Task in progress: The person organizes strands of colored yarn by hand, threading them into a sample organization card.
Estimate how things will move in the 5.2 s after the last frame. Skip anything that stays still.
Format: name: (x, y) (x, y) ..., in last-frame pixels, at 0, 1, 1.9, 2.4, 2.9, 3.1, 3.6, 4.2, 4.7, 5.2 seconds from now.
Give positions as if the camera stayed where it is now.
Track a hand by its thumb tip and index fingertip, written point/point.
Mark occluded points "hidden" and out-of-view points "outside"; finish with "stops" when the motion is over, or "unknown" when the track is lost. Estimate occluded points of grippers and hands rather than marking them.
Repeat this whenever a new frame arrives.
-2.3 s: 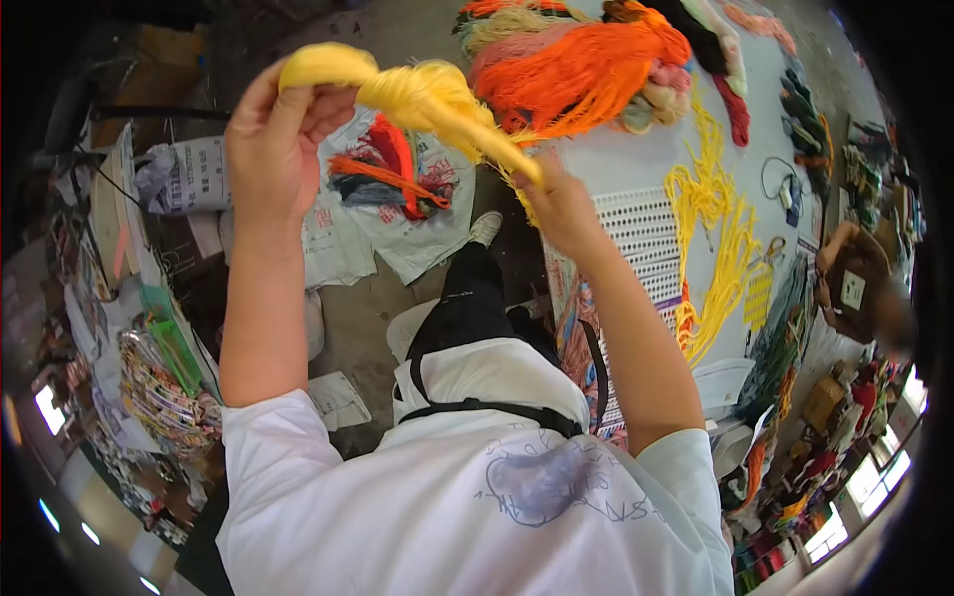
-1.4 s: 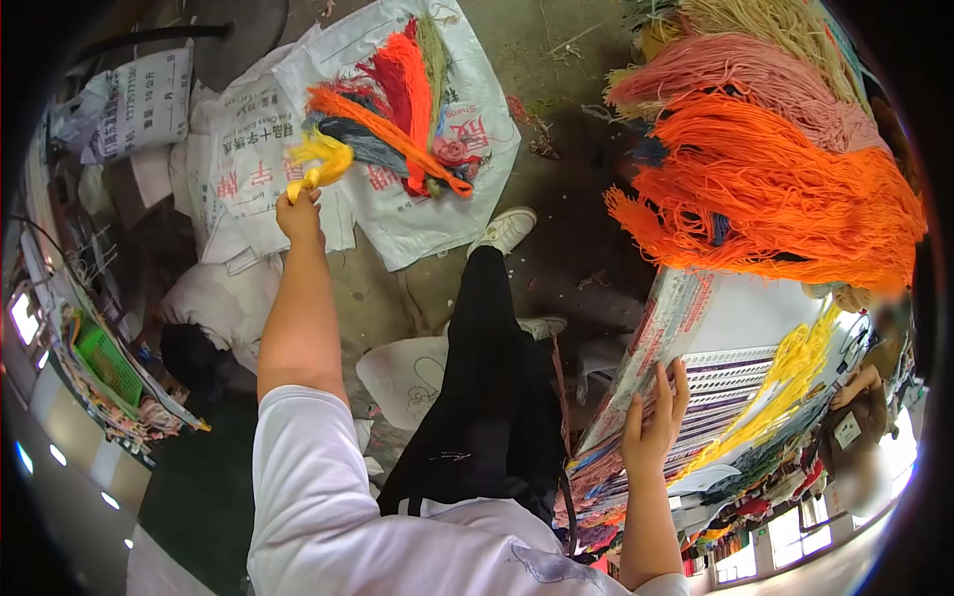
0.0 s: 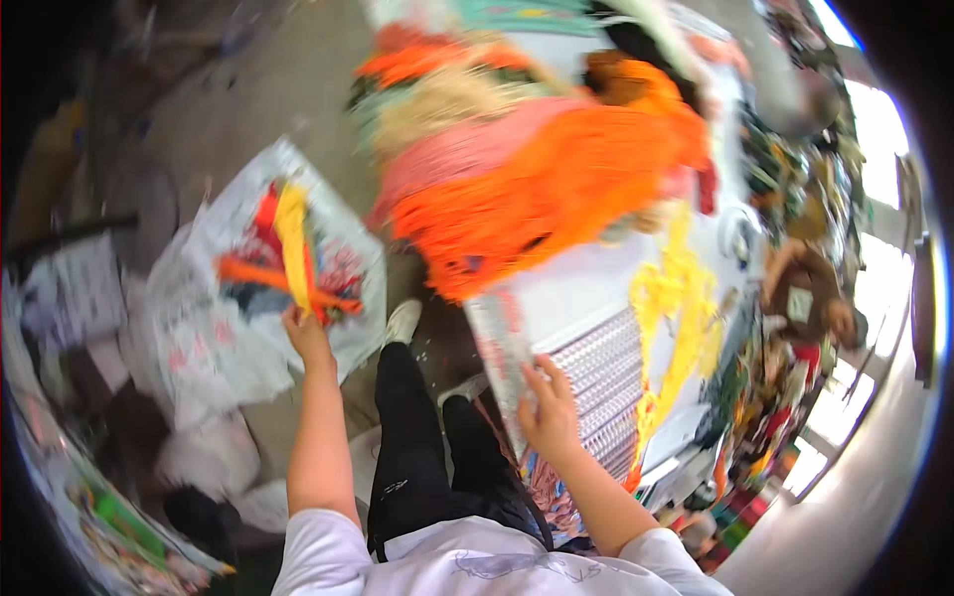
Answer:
yellow yarn skein: (294, 246) (280, 214) stops
large orange yarn bundle: (544, 186) (723, 334) (651, 527) (653, 524) (666, 536) (646, 542) (704, 533) (751, 573) (737, 581) (710, 552)
left hand: (309, 310)/(297, 302) (817, 455)/(811, 437) (706, 582)/(712, 568) (693, 579)/(698, 570) (680, 580)/(681, 570) (696, 579)/(674, 570) outside/(711, 570) outside outside outside/(718, 588)
right hand: (529, 398)/(530, 366) (692, 551)/(722, 532) (688, 590)/(706, 584) (680, 586)/(699, 581) outside (703, 584)/(705, 585) outside/(716, 589) outside/(729, 592) outside/(721, 591) outside/(714, 593)

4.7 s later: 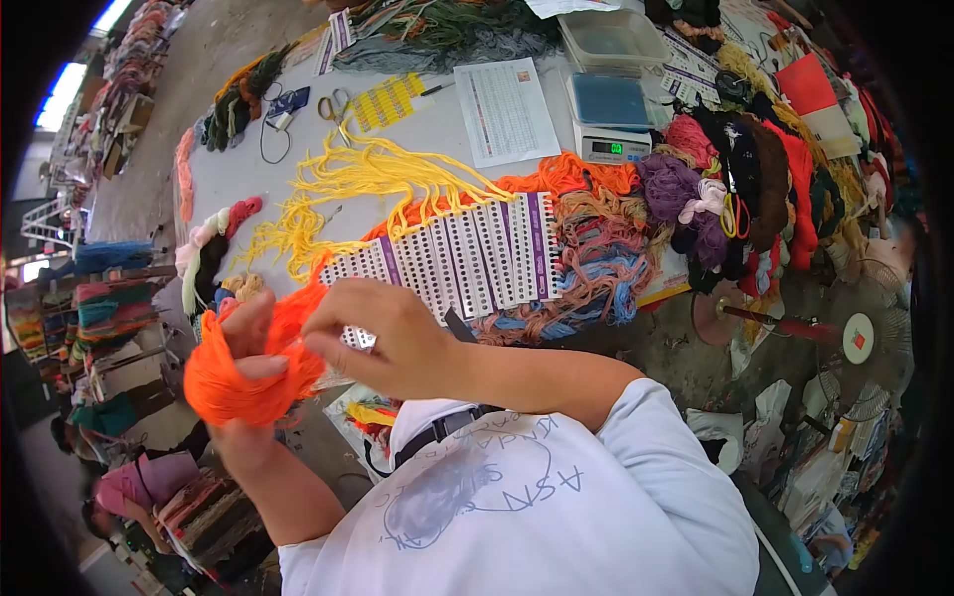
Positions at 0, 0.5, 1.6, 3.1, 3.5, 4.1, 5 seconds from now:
large orange yarn bundle: (241, 372) (291, 342) (283, 346) (202, 409) (275, 344) (295, 312) (276, 309)
left hand: (233, 427)/(275, 365) (300, 359)/(324, 323) (291, 337)/(304, 298) (160, 450)/(149, 416) (284, 312)/(285, 305) (306, 286)/(305, 289) (275, 290)/(277, 288)
right hand: (323, 352)/(313, 326) (339, 358)/(322, 343) (337, 329)/(336, 333) (774, 182)/(771, 187) (369, 242)/(374, 243) (311, 285)/(314, 284) (308, 282)/(306, 279)

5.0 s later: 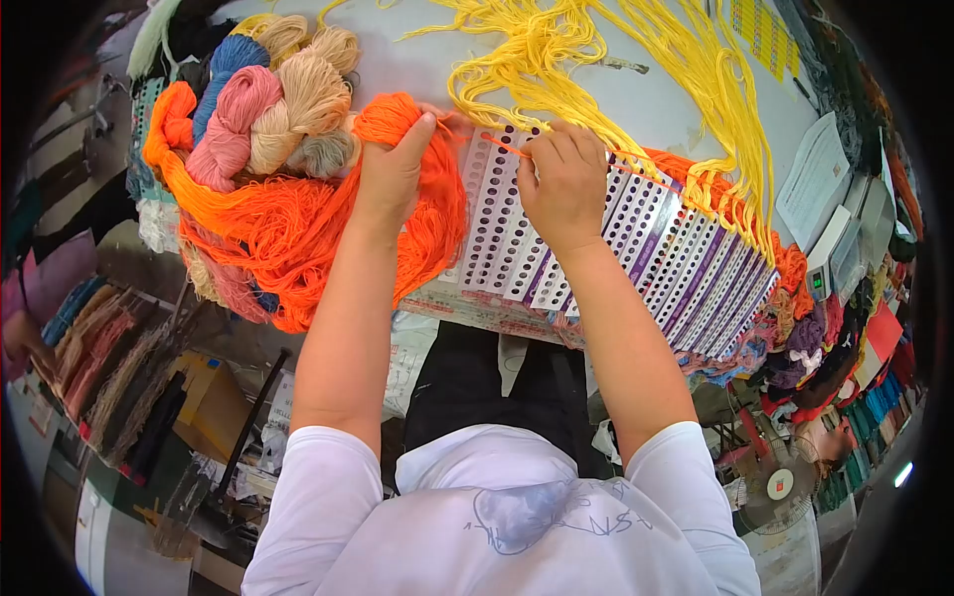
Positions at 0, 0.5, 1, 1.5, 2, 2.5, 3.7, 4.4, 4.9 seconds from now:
large orange yarn bundle: (410, 164) (389, 162) (337, 157) (285, 143) (398, 208) (385, 205) (418, 128) (414, 137) (306, 127)
left hand: (433, 117)/(440, 113) (403, 124)/(405, 117) (353, 104)/(352, 113) (327, 89)/(363, 72) (428, 171)/(523, 162) (431, 175)/(495, 176) (496, 139)/(496, 148) (446, 146)/(451, 144) (261, 70)/(261, 80)
right hand: (529, 154)/(532, 147) (521, 156)/(525, 152) (523, 148)/(526, 131) (497, 162)/(506, 143) (471, 237)/(465, 220) (517, 226)/(496, 219) (522, 145)/(525, 145) (557, 159)/(559, 151) (546, 157)/(549, 144)

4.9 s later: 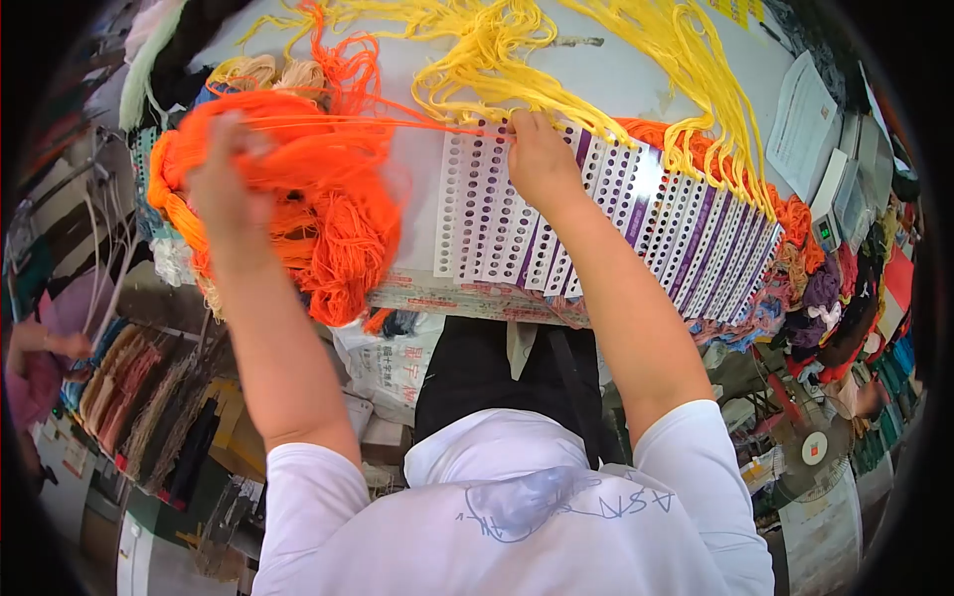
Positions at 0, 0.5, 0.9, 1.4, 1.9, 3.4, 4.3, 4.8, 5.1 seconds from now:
large orange yarn bundle: (283, 156) (346, 172) (350, 184) (244, 208) (267, 256) (410, 128) (244, 131) (419, 198) (416, 204)
left hand: (234, 115)/(237, 123) (366, 141)/(416, 123) (372, 158)/(431, 128) (147, 224)/(154, 211) (96, 352)/(81, 363) (431, 113)/(438, 102) (133, 101)/(134, 112) (424, 145)/(493, 133) (416, 159)/(496, 154)
right hand: (516, 144)/(517, 132) (439, 186)/(447, 153) (461, 201)/(440, 209) (802, 279)/(803, 278) (679, 182)/(665, 173) (537, 147)/(541, 131) (536, 140)/(539, 128) (467, 211)/(475, 184) (496, 212)/(484, 209)

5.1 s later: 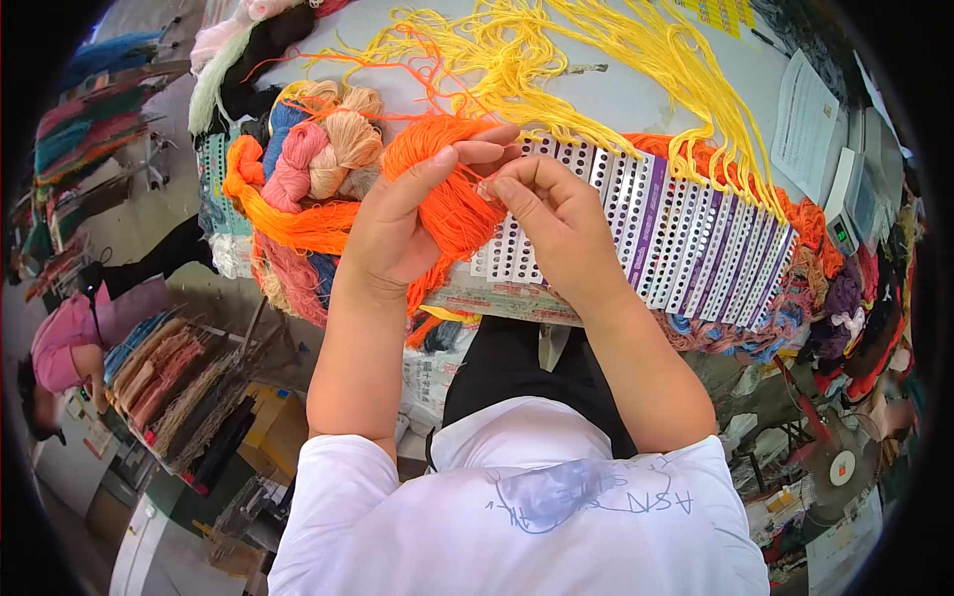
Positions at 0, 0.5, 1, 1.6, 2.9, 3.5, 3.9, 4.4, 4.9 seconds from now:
large orange yarn bundle: (444, 179) (438, 182) (321, 185) (453, 134) (476, 135) (333, 126) (448, 143) (426, 161) (437, 162)
left hand: (444, 150)/(496, 148) (455, 154)/(496, 136) (198, 189)/(196, 197) (522, 149)/(527, 147) (554, 171)/(553, 163) (271, 81)/(265, 70) (455, 144)/(508, 141) (450, 168)/(491, 146) (470, 179)/(499, 123)
right hand: (501, 189)/(494, 189) (493, 188)/(493, 189) (831, 313)/(830, 302) (564, 152)/(563, 149) (564, 167)/(567, 160) (571, 163)/(571, 151) (485, 197)/(489, 177) (503, 198)/(498, 198) (513, 213)/(505, 211)

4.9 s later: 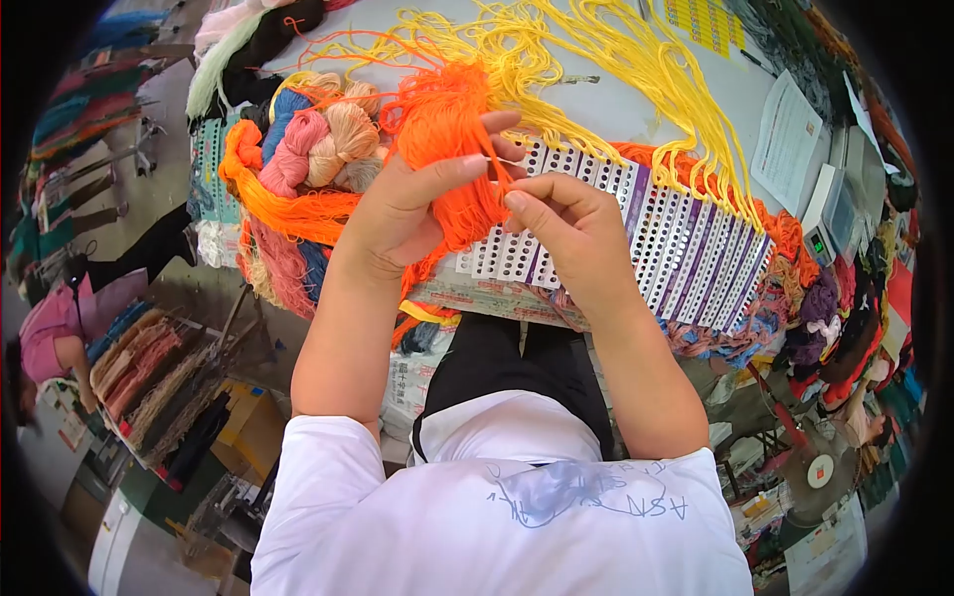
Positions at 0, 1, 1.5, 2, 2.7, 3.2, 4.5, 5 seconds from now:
large orange yarn bundle: (447, 149) (399, 168) (368, 149) (355, 156) (475, 137) (473, 133) (428, 111) (469, 139)
left hand: (478, 165)/(504, 120) (338, 203)/(366, 169) (290, 124)/(303, 120) (231, 168)/(248, 116) (547, 160)/(550, 164) (486, 131)/(497, 121) (427, 85)/(444, 78) (469, 113)/(511, 119)
right hand: (512, 201)/(504, 200) (711, 298)/(708, 294) (788, 292)/(785, 282) (851, 353)/(850, 344) (565, 165)/(567, 163) (586, 161)/(582, 147) (563, 164)/(569, 146) (509, 180)/(511, 172)

